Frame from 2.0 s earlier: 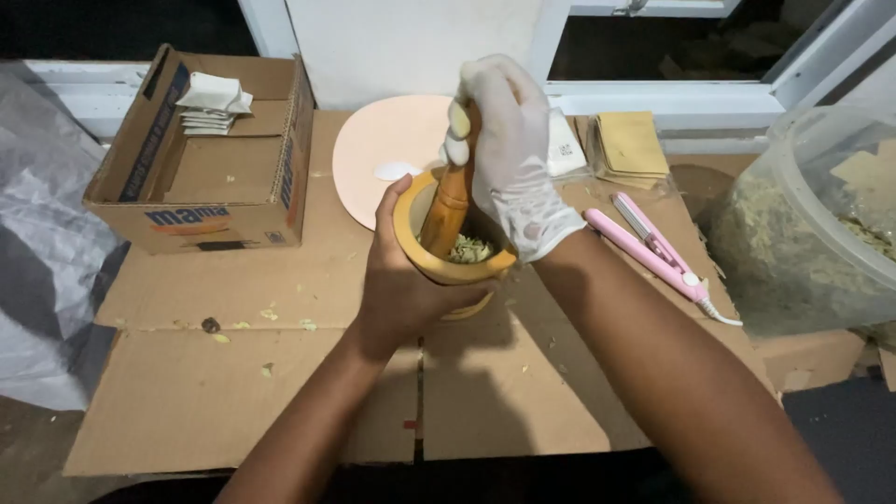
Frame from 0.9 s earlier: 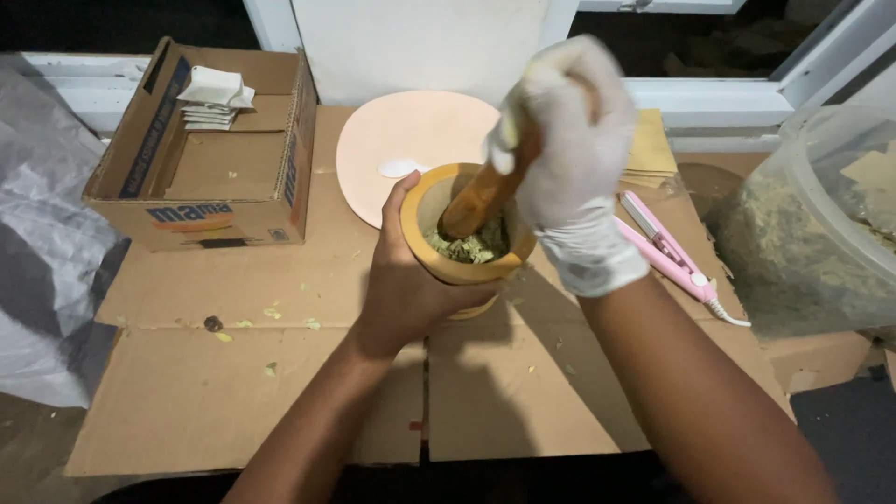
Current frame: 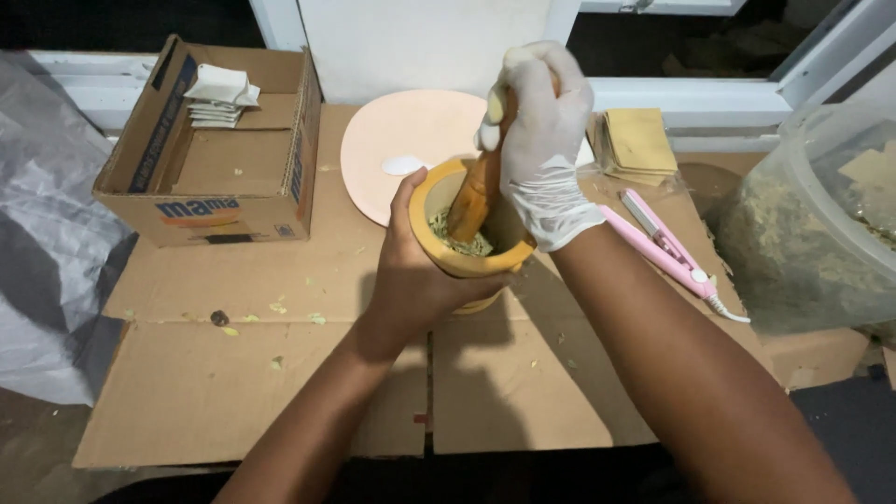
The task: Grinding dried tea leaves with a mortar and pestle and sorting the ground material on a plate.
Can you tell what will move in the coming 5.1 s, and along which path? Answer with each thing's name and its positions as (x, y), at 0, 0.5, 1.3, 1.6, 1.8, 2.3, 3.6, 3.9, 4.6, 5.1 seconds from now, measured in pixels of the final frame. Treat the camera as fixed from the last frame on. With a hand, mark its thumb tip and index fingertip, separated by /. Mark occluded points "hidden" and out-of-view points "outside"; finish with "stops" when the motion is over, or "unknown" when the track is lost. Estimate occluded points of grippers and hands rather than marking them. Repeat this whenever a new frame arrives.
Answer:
wooden pestle: (486, 171) (465, 177) (494, 170) (476, 183) (482, 186) (466, 180) (487, 186) (510, 185) (467, 181) (453, 180)
right hand: (513, 62)/(504, 82) (452, 67)/(457, 87) (550, 61)/(538, 88) (469, 94)/(466, 113) (457, 118)/(457, 139) (451, 86)/(450, 115) (485, 108)/(477, 119) (492, 112)/(492, 142) (442, 92)/(449, 118) (404, 97)/(412, 124)

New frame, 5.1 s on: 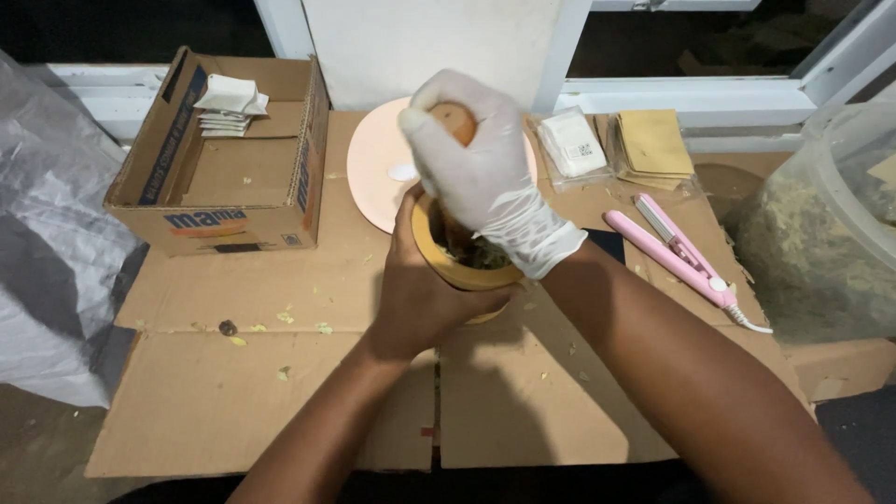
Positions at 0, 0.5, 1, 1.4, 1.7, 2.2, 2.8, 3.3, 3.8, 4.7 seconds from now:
wooden pestle: (455, 193) (500, 183) (496, 193) (481, 179) (478, 191) (479, 201) (537, 184) (488, 186) (505, 180) (469, 182)
right hand: (403, 110)/(412, 137) (478, 73)/(480, 99) (458, 110)/(467, 140) (484, 84)/(483, 104) (481, 101)/(485, 119) (432, 132)/(440, 151) (530, 66)/(537, 106) (498, 89)/(497, 118) (505, 58)/(511, 82) (462, 82)/(460, 114)

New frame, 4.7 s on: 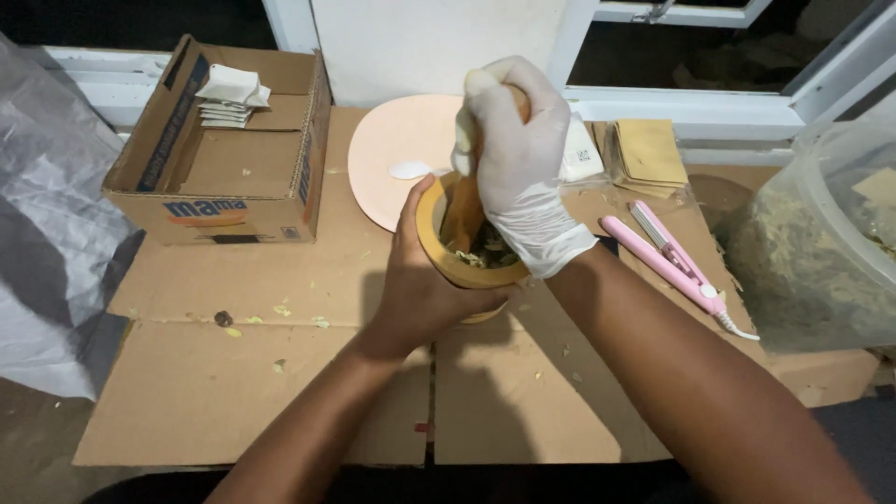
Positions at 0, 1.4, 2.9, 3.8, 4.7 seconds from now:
wooden pestle: (477, 179) (499, 173) (528, 197) (483, 192) (538, 205)
right hand: (474, 80)/(471, 111) (494, 41)/(495, 84) (487, 88)/(505, 124) (459, 119)/(467, 132) (545, 126)/(545, 147)

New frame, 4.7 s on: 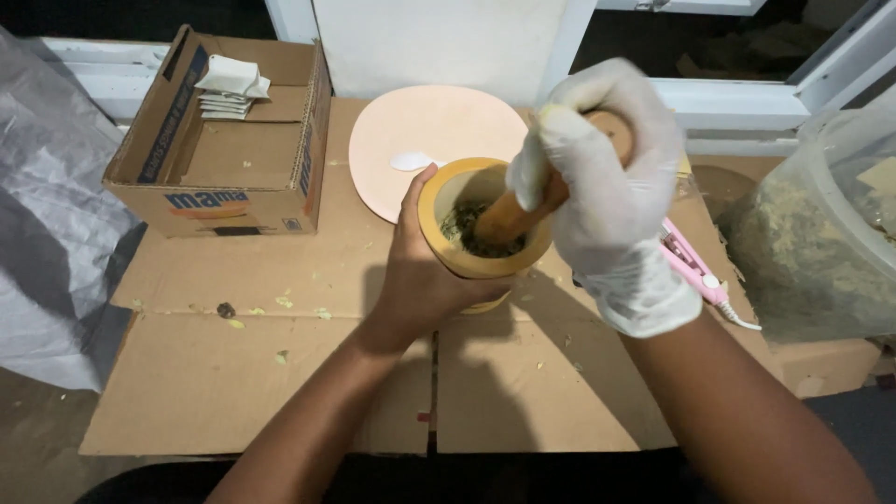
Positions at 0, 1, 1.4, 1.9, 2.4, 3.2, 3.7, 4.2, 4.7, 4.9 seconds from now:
wooden pestle: (539, 192) (507, 175) (485, 170) (475, 184) (540, 166) (487, 174) (499, 182) (482, 180) (502, 175) (489, 178)
right hand: (547, 112)/(546, 134) (556, 76)/(544, 103) (489, 59)/(495, 90) (421, 120)/(431, 145) (547, 60)/(550, 98) (502, 74)/(499, 101) (471, 112)/(475, 132) (481, 87)/(484, 112) (508, 83)/(506, 107) (502, 82)/(505, 105)

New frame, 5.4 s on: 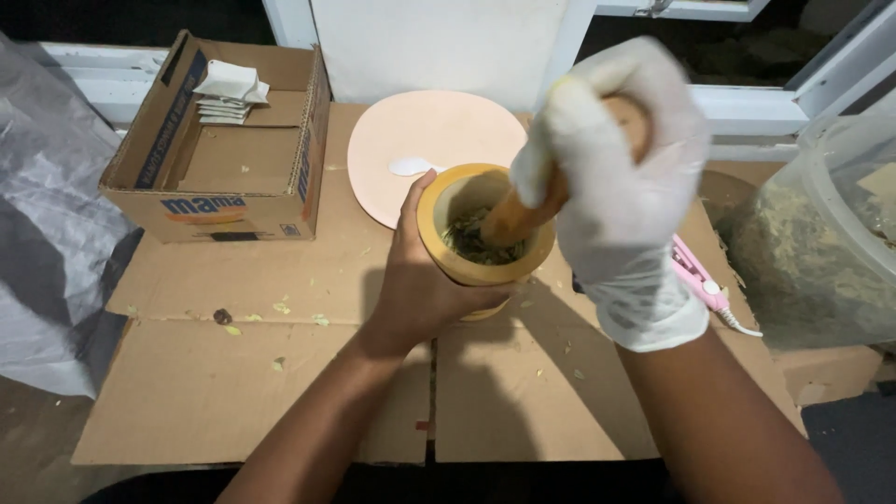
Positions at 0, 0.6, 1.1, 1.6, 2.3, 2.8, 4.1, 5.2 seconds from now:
wooden pestle: (549, 189) (496, 181) (485, 191) (468, 177) (538, 189) (500, 181) (521, 202) (478, 181)
right hand: (559, 83)/(558, 126) (504, 88)/(502, 114) (477, 124)/(482, 139) (456, 89)/(449, 109) (521, 96)/(516, 116) (501, 95)/(506, 114) (517, 119)/(514, 138) (496, 79)/(491, 100)

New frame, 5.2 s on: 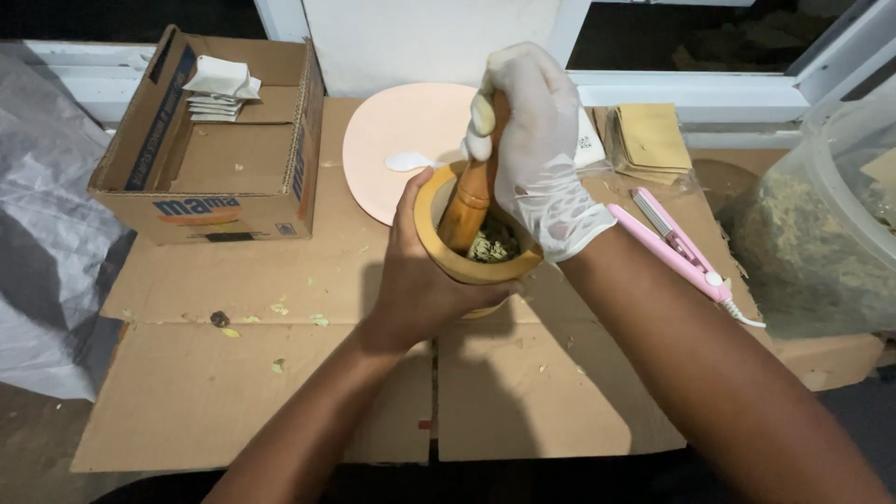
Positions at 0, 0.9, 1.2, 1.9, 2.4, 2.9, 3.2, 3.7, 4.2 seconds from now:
wooden pestle: (477, 176) (479, 180) (550, 201) (489, 176) (486, 187) (530, 156) (546, 134) (475, 112) (171, 293)
left hand: (517, 287)/(434, 167) (515, 290)/(431, 171) (511, 286)/(424, 170) (516, 284)/(425, 169) (518, 283)/(437, 165) (494, 309)/(413, 163) (503, 230)/(451, 112) (428, 162)/(447, 95) (144, 287)/(197, 253)
right hand: (494, 70)/(490, 92) (493, 87)/(491, 105) (580, 114)/(570, 138) (523, 70)/(516, 85) (448, 89)/(463, 122) outside/(606, 39) outside/(656, 30) (574, 6)/(565, 31) (151, 344)/(174, 252)

